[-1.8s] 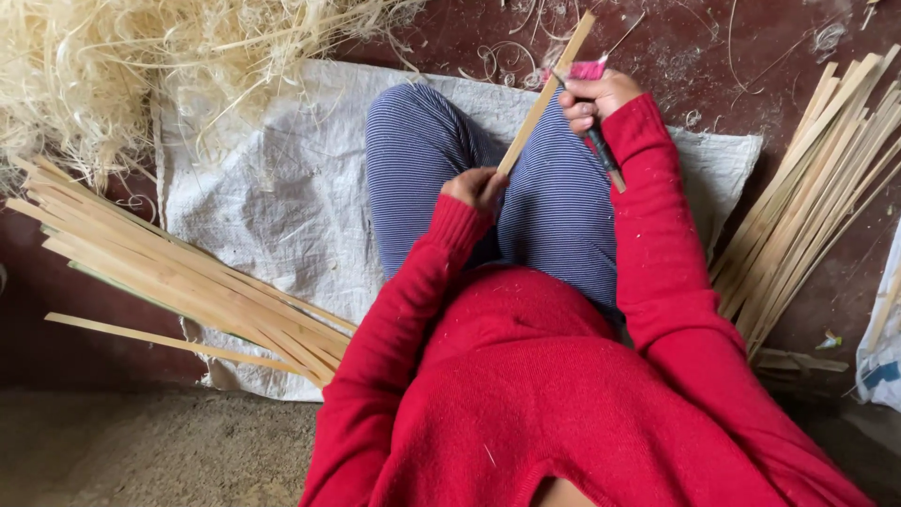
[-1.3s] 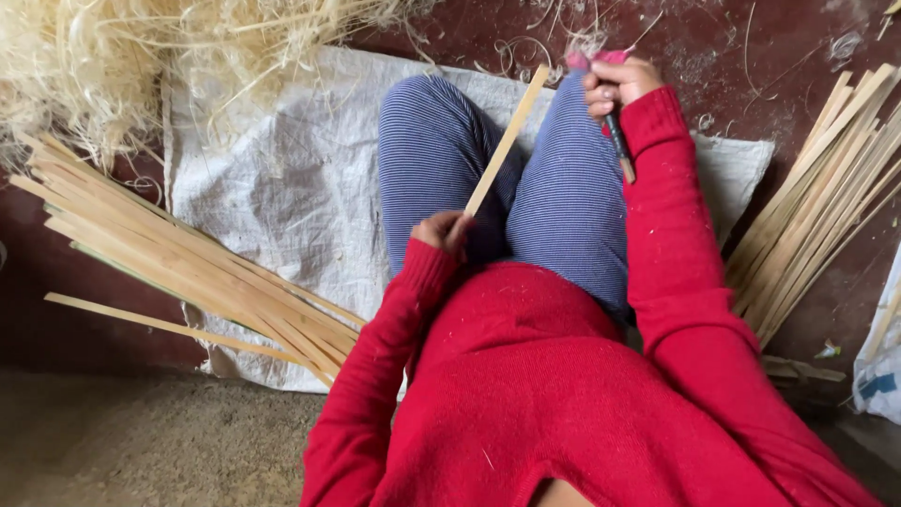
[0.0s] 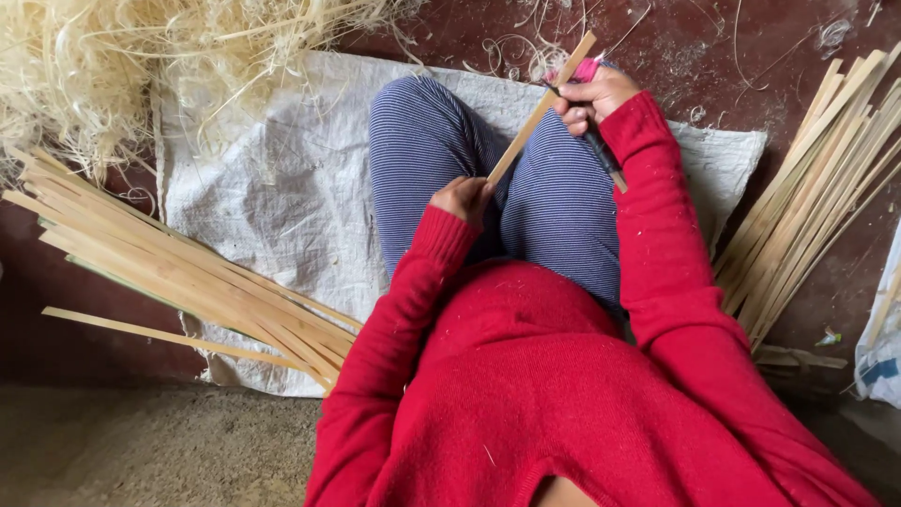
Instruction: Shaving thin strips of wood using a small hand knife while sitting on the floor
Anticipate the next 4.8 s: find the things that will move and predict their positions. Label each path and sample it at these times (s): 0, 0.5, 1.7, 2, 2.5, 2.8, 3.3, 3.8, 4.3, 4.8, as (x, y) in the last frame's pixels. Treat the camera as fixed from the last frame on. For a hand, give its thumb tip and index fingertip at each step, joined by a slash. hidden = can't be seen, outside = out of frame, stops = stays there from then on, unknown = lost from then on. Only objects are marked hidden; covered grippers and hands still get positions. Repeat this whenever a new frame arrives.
thin flat bamboo strip: (531, 124) (486, 186) (558, 54) (554, 60) (539, 98) (518, 134) (498, 177) (498, 161) (575, 44) (549, 82)
small dark-handled knife: (594, 141) (614, 120) (586, 143) (583, 143) (586, 134) (585, 137) (584, 137) (574, 143) (596, 150) (589, 145)
left hand: (492, 187)/(489, 189) (455, 245)/(457, 251) (536, 99)/(535, 120) (526, 112)/(529, 136) (507, 158)/(512, 181) (486, 198)/(491, 220) (467, 237)/(472, 258) (466, 219)/(470, 236) (549, 114)/(542, 115) (513, 152)/(512, 155)
right hand: (556, 91)/(557, 88) (587, 62)/(575, 52) (546, 99)/(534, 85) (542, 102)/(525, 86) (550, 91)/(535, 78) (548, 93)/(529, 79) (545, 94)/(540, 88) (550, 88)/(542, 76) (562, 95)/(555, 94) (544, 98)/(552, 106)

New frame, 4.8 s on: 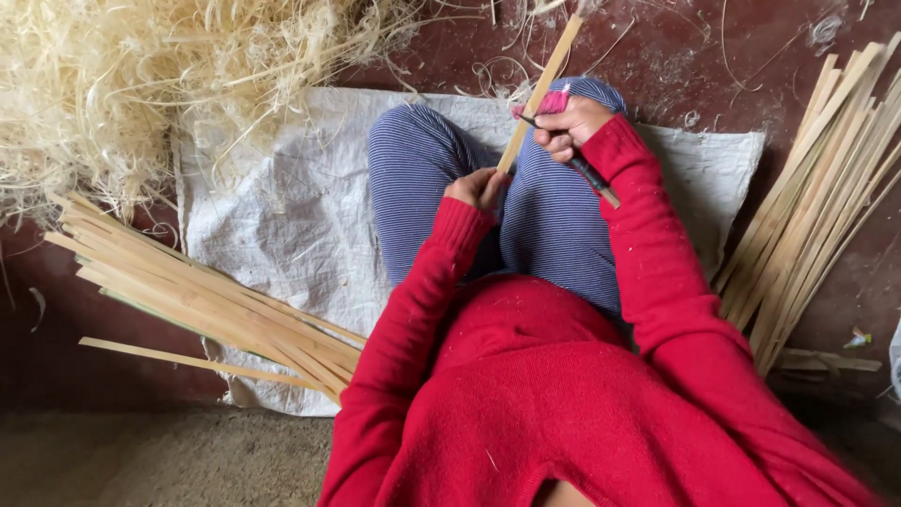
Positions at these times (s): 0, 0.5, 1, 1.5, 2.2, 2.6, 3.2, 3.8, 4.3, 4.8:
thin flat bamboo strip: (535, 103) (475, 217) (531, 96) (538, 105) (494, 192) (464, 180) (510, 96) (493, 92) (476, 120) (460, 153)
small dark-handled knife: (577, 161) (599, 133) (582, 157) (580, 157) (579, 157) (575, 161) (557, 191) (529, 189) (527, 164) (570, 123)
left hand: (505, 172)/(505, 174) (450, 274)/(456, 278) (499, 166)/(500, 165) (502, 178)/(498, 187) (466, 258)/(467, 261) (445, 252)/(442, 257) (485, 172)/(481, 184) (468, 164)/(473, 181) (455, 183)/(463, 198) (438, 214)/(447, 234)
right hand: (530, 119)/(538, 126) (565, 85)/(563, 76) (551, 109)/(536, 98) (540, 118)/(526, 104) (539, 118)/(536, 106) (545, 107)/(545, 103) (513, 146)/(507, 148) (479, 142)/(478, 136) (477, 132)/(472, 122) (546, 70)/(531, 63)

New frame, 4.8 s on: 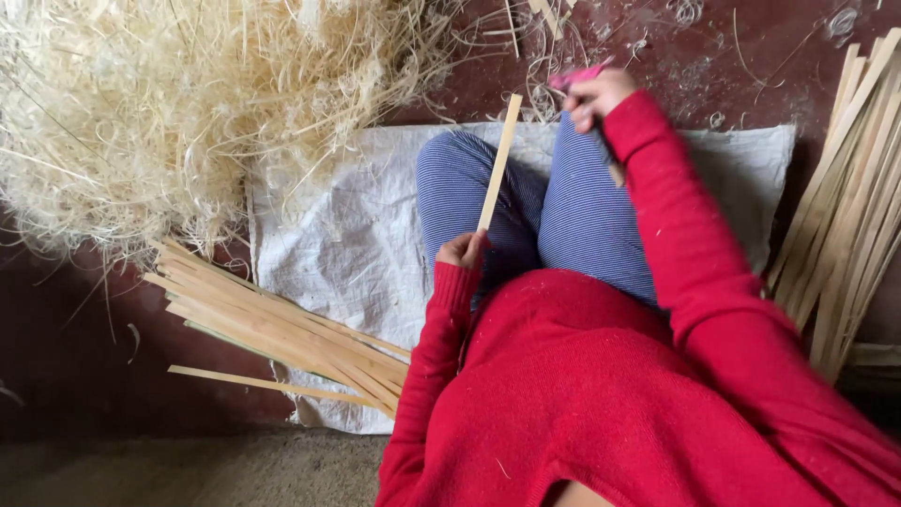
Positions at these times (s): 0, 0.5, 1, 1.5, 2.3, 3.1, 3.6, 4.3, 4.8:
thin flat bamboo strip: (497, 173) (503, 143) (507, 194) (492, 152) (508, 197) (497, 188) (524, 197) (512, 165) (509, 211)
small dark-handled knife: (597, 135) (548, 210) (579, 146) (558, 204) (585, 161) (573, 174) (571, 189) (558, 221) (630, 131)
left hand: (481, 230)/(490, 248) (489, 206)/(493, 222) (488, 250)/(493, 268) (477, 209)/(481, 224) (489, 246)/(490, 260) (473, 233)/(459, 266) (489, 226)/(510, 231) (500, 214)/(497, 215) (493, 255)/(493, 254)
right hand: (569, 92)/(555, 88) (498, 188)/(489, 168) (542, 109)/(545, 100) (514, 158)/(506, 157) (544, 126)/(528, 119) (537, 131)/(545, 108) (552, 126)/(555, 119) (506, 197)/(493, 184) (605, 72)/(601, 69)

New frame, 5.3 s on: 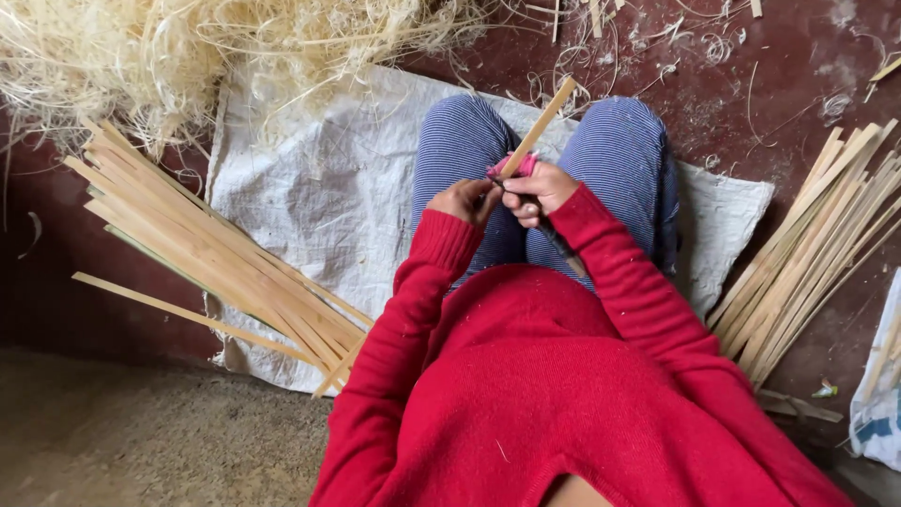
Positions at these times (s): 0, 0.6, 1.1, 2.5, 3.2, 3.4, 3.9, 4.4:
thin flat bamboo strip: (525, 145) (504, 188) (512, 171) (147, 241) (572, 131) (574, 91) (588, 102) (576, 106)
small dark-handled knife: (549, 230) (658, 145) (563, 213) (592, 213) (591, 200) (561, 213) (614, 194) (573, 239)
left hand: (501, 190)/(496, 193) (487, 217)/(483, 224) (506, 193)/(501, 193) (82, 371)/(60, 386) (468, 226)/(481, 239) (494, 221)/(494, 229) (502, 227)/(498, 235) (514, 213)/(503, 223)
right hand: (503, 184)/(497, 170) (642, 85)/(648, 98) (525, 160)/(517, 153) (575, 153)/(559, 142) (568, 130)/(580, 161) (536, 140)/(541, 173) (582, 131)/(576, 126) (536, 202)/(523, 188)

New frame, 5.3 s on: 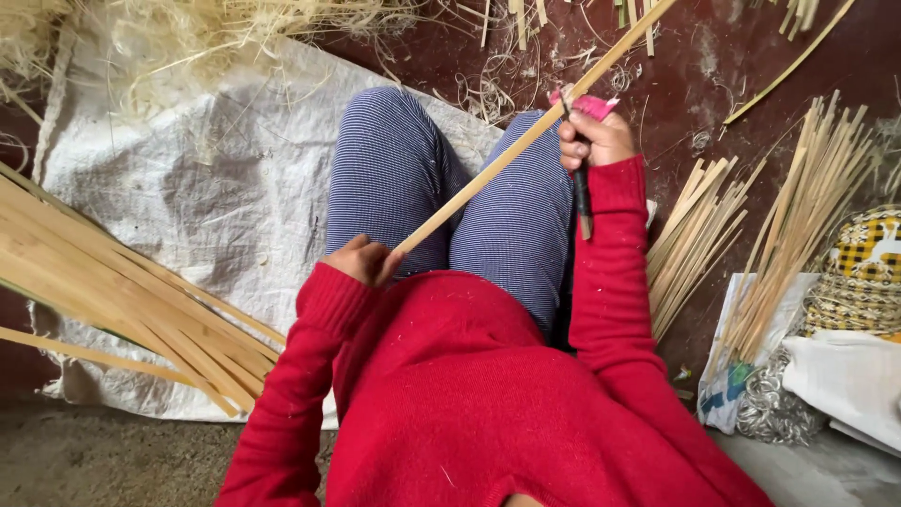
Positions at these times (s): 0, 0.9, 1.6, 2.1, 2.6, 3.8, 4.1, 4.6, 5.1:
thin flat bamboo strip: (528, 137) (521, 132) (509, 100) (512, 106) (519, 99) (572, 112) (552, 116) (520, 156) (470, 196)
small dark-handled knife: (580, 175) (565, 166) (503, 232) (516, 229) (516, 223) (568, 197) (559, 199) (565, 192) (562, 190)
left hand: (401, 255)/(384, 266) (466, 233)/(471, 202) (461, 193)/(467, 178) (475, 190)/(466, 197) (479, 192)/(462, 203) (541, 151)/(522, 165) (512, 168)/(500, 178) (461, 218)/(451, 233) (402, 258)/(391, 278)
right hand: (567, 110)/(572, 112) (561, 112)/(558, 114) (474, 186)/(462, 156) (481, 179)/(467, 166) (478, 176)/(478, 187) (547, 147)/(553, 148) (531, 149)/(538, 149) (543, 140)/(555, 141) (541, 140)/(549, 138)

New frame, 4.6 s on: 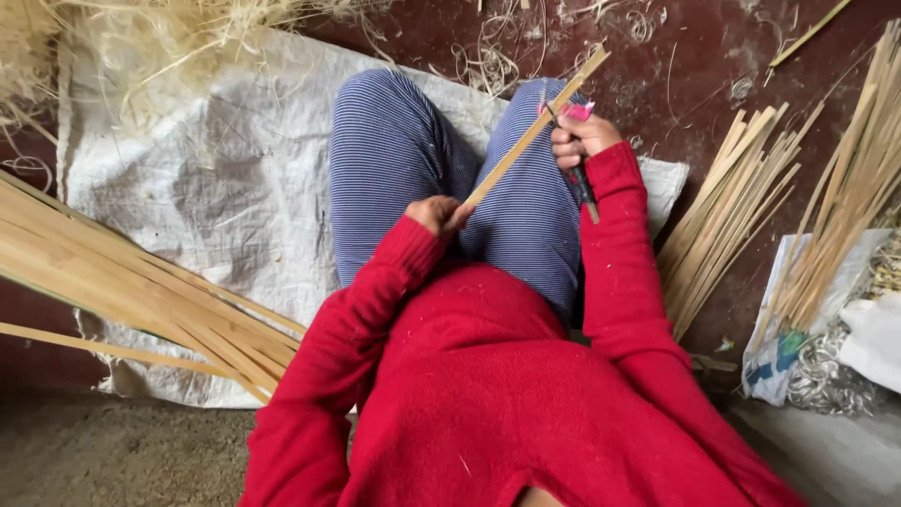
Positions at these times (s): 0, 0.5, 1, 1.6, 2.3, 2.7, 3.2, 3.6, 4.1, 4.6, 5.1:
thin flat bamboo strip: (528, 137) (476, 185) (532, 73) (561, 96) (526, 130) (499, 166) (411, 197) (533, 76) (555, 62) (565, 80) (532, 120)
left hand: (470, 207)/(461, 223) (410, 254)/(402, 274) (484, 149)/(479, 160) (529, 132)/(520, 135) (471, 198)/(466, 208) (443, 244)/(440, 250) (373, 310)/(367, 302) (483, 156)/(476, 160) (528, 111)/(522, 122) (530, 122)/(523, 136) (481, 184)/(473, 205)
right hand: (553, 118)/(565, 117) (551, 117)/(559, 113) (558, 103)/(565, 108) (543, 118)/(550, 119) (535, 124)/(528, 117) (535, 123)/(529, 120) (554, 98)/(564, 105) (556, 109)/(559, 120) (564, 105)/(574, 127) (543, 114)/(550, 119) (545, 113)/(530, 104)

